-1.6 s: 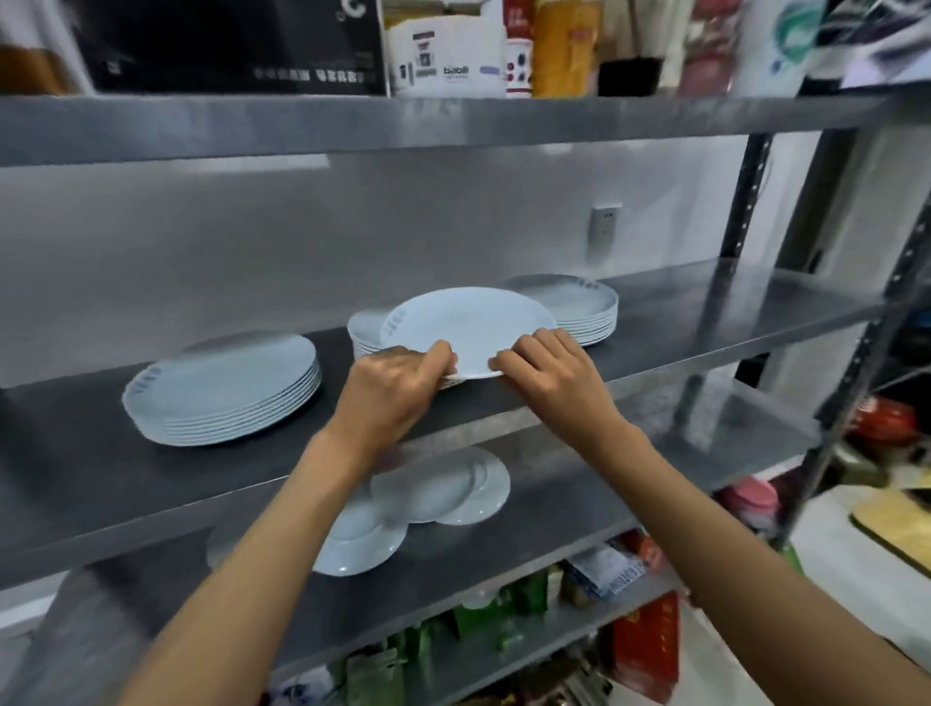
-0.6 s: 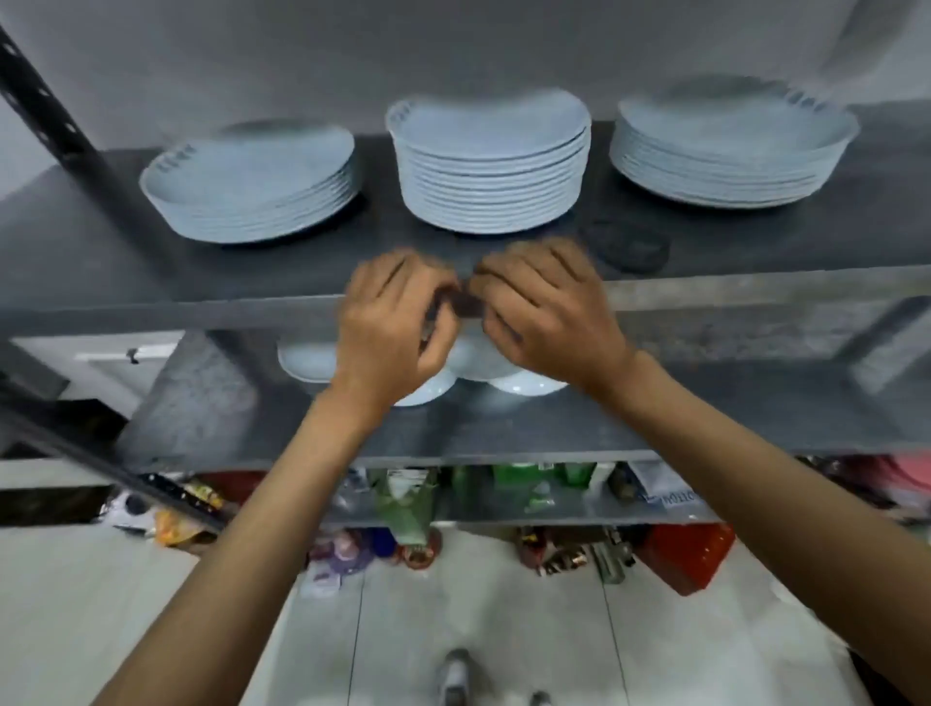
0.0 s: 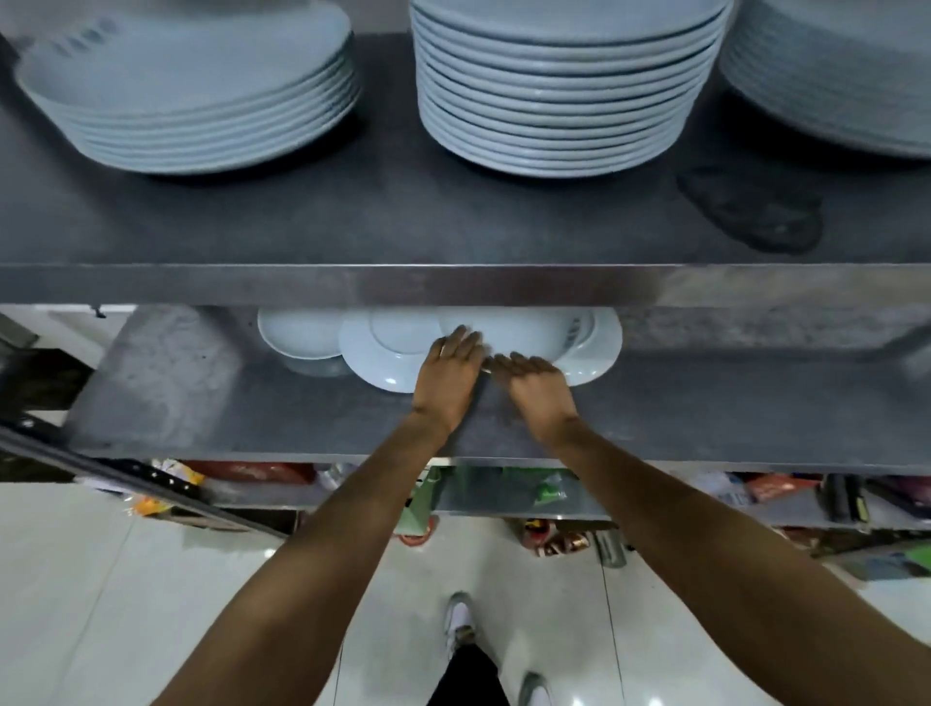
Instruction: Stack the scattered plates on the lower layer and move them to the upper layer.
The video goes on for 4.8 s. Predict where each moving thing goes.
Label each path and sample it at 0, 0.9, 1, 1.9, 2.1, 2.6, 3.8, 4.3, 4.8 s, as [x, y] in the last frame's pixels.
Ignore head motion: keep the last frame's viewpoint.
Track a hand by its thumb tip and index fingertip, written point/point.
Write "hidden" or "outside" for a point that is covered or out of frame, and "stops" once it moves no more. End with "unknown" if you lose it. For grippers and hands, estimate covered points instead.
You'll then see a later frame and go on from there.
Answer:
white plate: [509, 332] [231, 443] [76, 363] [218, 37] [218, 41] [218, 41] hidden hidden hidden
white plate: [393, 346] [393, 346] [393, 346] [393, 346] [393, 346] [398, 336] outside [177, 28] [189, 18]
left hand: [466, 368]/[478, 342] [88, 642]/[81, 618] outside [117, 124]/[141, 108] [77, 114]/[82, 75] [305, 428]/[316, 388] outside outside [75, 29]/[78, 18]
right hand: [521, 408]/[495, 368] [248, 619]/[174, 598] outside [157, 141]/[161, 92] [136, 157]/[121, 98] [363, 391]/[384, 322] [184, 9]/outside [255, 3]/outside [63, 208]/[89, 230]

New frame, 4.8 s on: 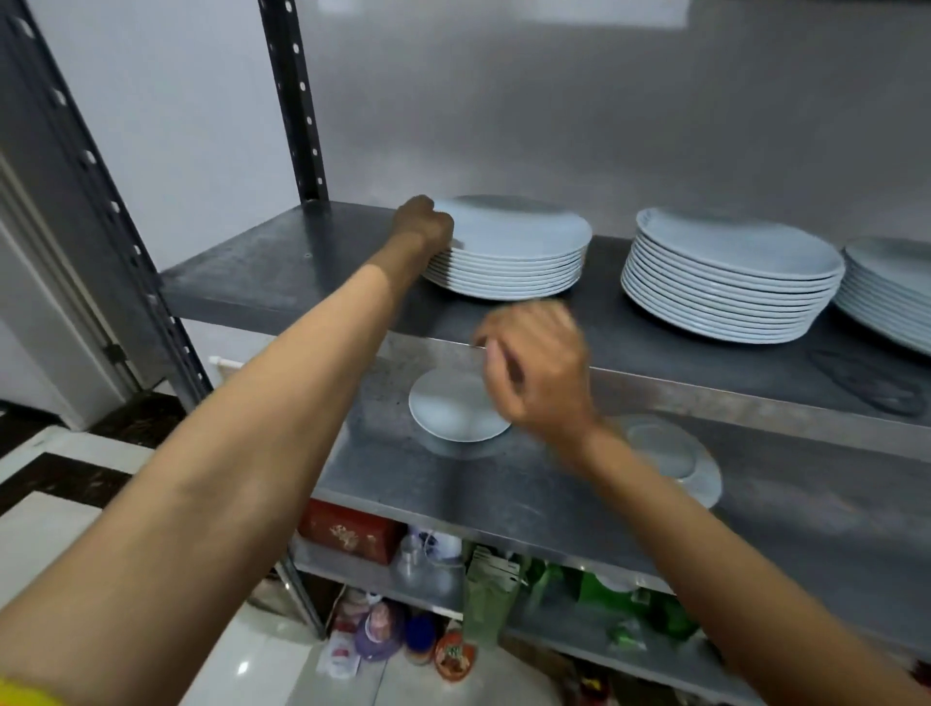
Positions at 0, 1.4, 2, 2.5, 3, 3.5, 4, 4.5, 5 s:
white plate: [458, 403] [465, 427] [465, 426] [453, 426] [450, 417] [450, 414] [392, 446] [424, 218] [492, 222]
left hand: [438, 224]/[429, 216] [464, 239]/[491, 243] [464, 238]/[488, 246] [467, 236]/[486, 241] [468, 237]/[485, 240] [467, 236]/[483, 237] [445, 240]/[461, 234] [389, 156]/[414, 159] [464, 239]/[477, 240]
right hand: [498, 316]/[487, 327] [490, 518]/[478, 495] [483, 465]/[469, 459] [497, 487]/[469, 467] [496, 510]/[470, 480] [502, 501]/[472, 469] [450, 499]/[415, 472] [486, 263]/[445, 246] [503, 229]/[495, 237]

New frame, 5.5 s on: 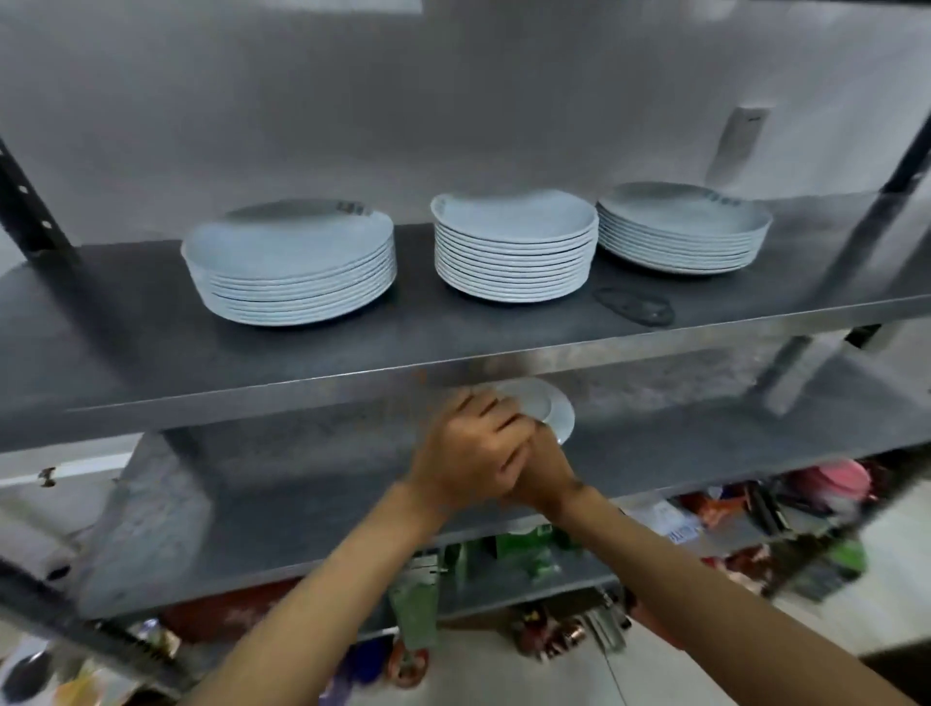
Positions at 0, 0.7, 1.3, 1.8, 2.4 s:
white plate: [534, 409] [537, 431] [568, 464] [718, 343] [660, 218]
left hand: [512, 427]/[513, 428] [568, 476]/[542, 446] [561, 503]/[580, 462] [692, 317]/[689, 306] [633, 210]/[601, 197]
right hand: [481, 454]/[482, 444] [551, 499]/[546, 440] [633, 478]/[600, 451] [835, 307]/[831, 289] [756, 193]/[739, 181]

